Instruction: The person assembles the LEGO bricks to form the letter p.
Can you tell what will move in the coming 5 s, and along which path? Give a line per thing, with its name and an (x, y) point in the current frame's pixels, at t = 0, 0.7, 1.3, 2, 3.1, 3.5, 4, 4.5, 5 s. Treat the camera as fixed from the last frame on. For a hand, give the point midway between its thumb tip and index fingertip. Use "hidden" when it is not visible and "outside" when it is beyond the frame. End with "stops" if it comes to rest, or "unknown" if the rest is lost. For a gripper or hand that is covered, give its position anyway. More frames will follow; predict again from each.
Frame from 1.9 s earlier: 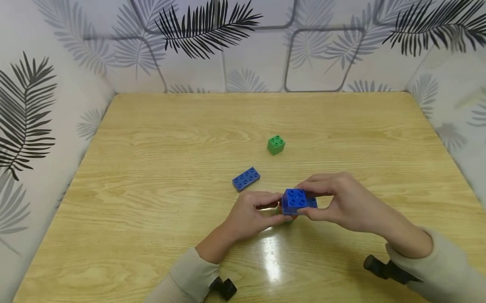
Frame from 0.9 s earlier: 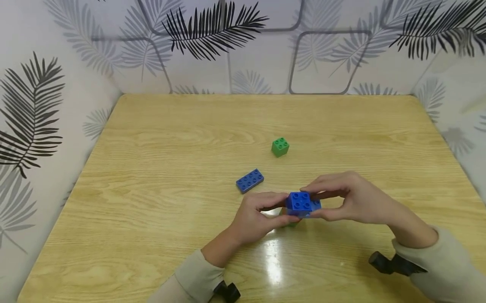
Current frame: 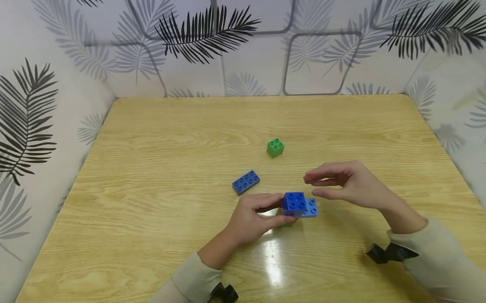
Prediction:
right hand: (308, 184) (301, 175) (293, 169) (287, 160) (280, 152) (276, 148) (273, 146) (275, 146) (277, 148)

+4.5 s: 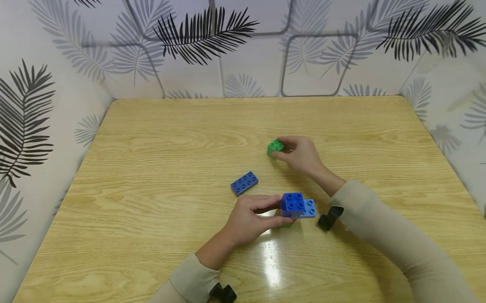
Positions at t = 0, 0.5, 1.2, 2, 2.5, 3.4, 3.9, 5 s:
green square brick: (275, 149) (277, 151) (280, 154) (292, 161) (302, 166) (319, 184) (320, 196) (316, 202)
right hand: (273, 147) (275, 149) (278, 151) (289, 158) (300, 164) (314, 180) (314, 192) (310, 200)

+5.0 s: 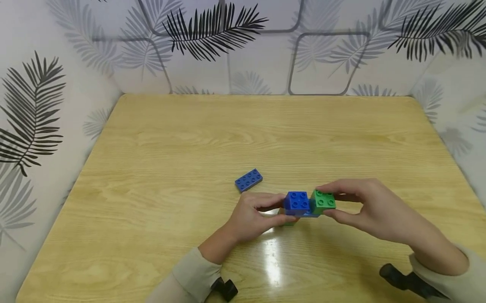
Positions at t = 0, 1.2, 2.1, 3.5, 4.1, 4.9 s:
right hand: (316, 200) (316, 201) (314, 174) (281, 173) (268, 174) (257, 172)

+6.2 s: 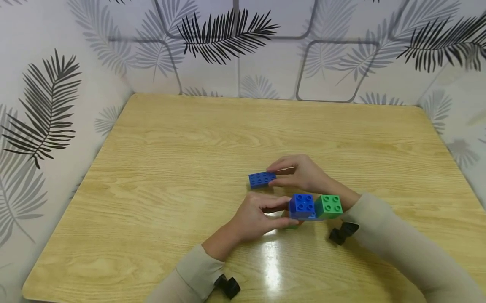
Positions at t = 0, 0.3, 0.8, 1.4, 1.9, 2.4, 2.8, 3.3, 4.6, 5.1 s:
flat blue rectangular brick: (262, 179) (267, 177) (277, 175) (291, 169) (305, 169) (312, 175) (315, 184) (316, 193) (316, 201) (316, 202)
right hand: (268, 177) (272, 176) (281, 174) (296, 167) (311, 169) (319, 174) (322, 185) (323, 193) (309, 202) (307, 200)

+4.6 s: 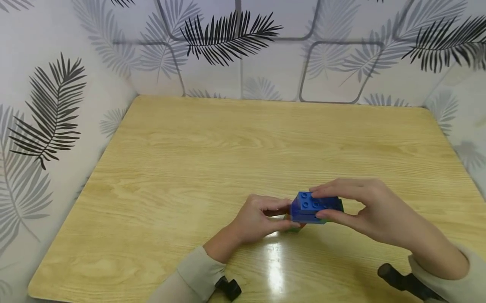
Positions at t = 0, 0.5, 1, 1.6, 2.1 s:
green square brick: (335, 210) (335, 210) (335, 210) (320, 188) (315, 171)
flat blue rectangular brick: (318, 203) (318, 204) (316, 204) (306, 172) (301, 155)
blue square brick: (298, 210) (298, 210) (298, 210) (296, 188) (293, 169)
stack of light blue, red and green bricks: (304, 221) (304, 221) (302, 221) (294, 209) (292, 194)
left hand: (295, 210) (294, 210) (293, 210) (290, 194) (287, 179)
right hand: (312, 205) (309, 202) (303, 202) (320, 180) (310, 166)

